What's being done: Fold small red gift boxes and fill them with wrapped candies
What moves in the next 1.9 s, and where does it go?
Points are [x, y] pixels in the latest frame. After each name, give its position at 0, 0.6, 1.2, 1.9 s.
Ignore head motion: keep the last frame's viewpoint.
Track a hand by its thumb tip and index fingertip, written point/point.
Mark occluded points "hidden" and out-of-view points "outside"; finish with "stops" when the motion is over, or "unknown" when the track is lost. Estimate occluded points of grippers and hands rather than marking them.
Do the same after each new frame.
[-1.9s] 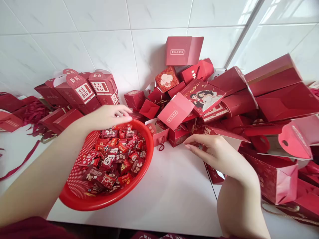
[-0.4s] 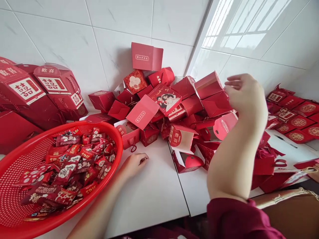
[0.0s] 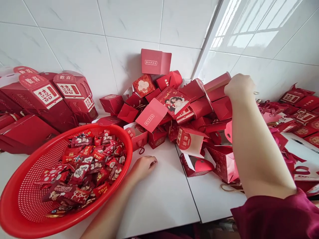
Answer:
small red gift box with rounded flaps: [204, 106] [171, 148] [157, 158] [155, 154]
left hand: [155, 163]/[157, 166] [164, 199]/[169, 203] [156, 166]/[158, 160] [150, 157]/[149, 157]

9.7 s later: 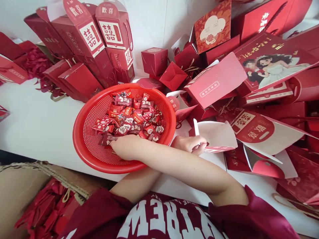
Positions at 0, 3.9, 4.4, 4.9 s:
small red gift box with rounded flaps: [214, 138] hidden [211, 134] [223, 148]
right hand: [117, 148]/[115, 148] [135, 143]/[135, 143] [146, 136]/[137, 141] [306, 125]/[304, 128]

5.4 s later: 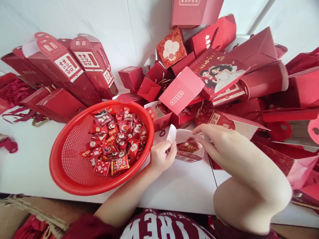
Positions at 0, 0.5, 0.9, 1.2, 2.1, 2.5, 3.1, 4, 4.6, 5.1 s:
small red gift box with rounded flaps: [188, 147] [187, 145] [186, 144] [187, 143] [188, 144] [189, 144] [185, 148] [192, 147] [192, 150] [180, 142]
red and gold wrapped candy: hidden hidden hidden hidden hidden [101, 156] [160, 130] [192, 146] [192, 146] hidden
right hand: [203, 135]/[195, 136] [119, 151]/[117, 153] [115, 152]/[111, 149] [114, 150]/[113, 151] [110, 166]/[103, 172] [102, 155]/[100, 159] [164, 126]/[157, 124] [201, 145]/[191, 131] [198, 132]/[197, 139] [185, 127]/[181, 129]

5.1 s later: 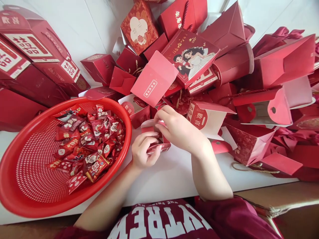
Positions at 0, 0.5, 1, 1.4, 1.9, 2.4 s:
left hand: [159, 145]/[158, 144] [157, 142]/[156, 138] [154, 140]/[150, 130] [153, 139]/[154, 129] [156, 141]/[157, 126] [157, 140]/[158, 127]
right hand: [161, 122]/[157, 125] [165, 128]/[163, 134] [165, 127]/[156, 129] [163, 130]/[157, 135] [164, 130]/[161, 135] [163, 127]/[160, 132]

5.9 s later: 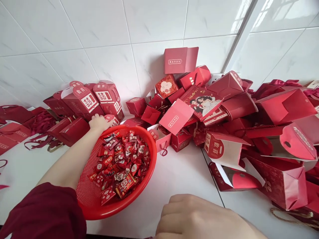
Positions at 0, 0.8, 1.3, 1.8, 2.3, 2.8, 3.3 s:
red gift box with open white-lined flaps: [224, 149] [224, 149] [224, 149] [224, 149] [224, 149] [230, 147] [196, 147]
left hand: [115, 119]/[102, 116] [114, 127]/[115, 118] [114, 126]/[114, 117] [113, 123]/[110, 118] [158, 116]/[158, 108] [187, 188]/[193, 178] [214, 216]/[213, 216]

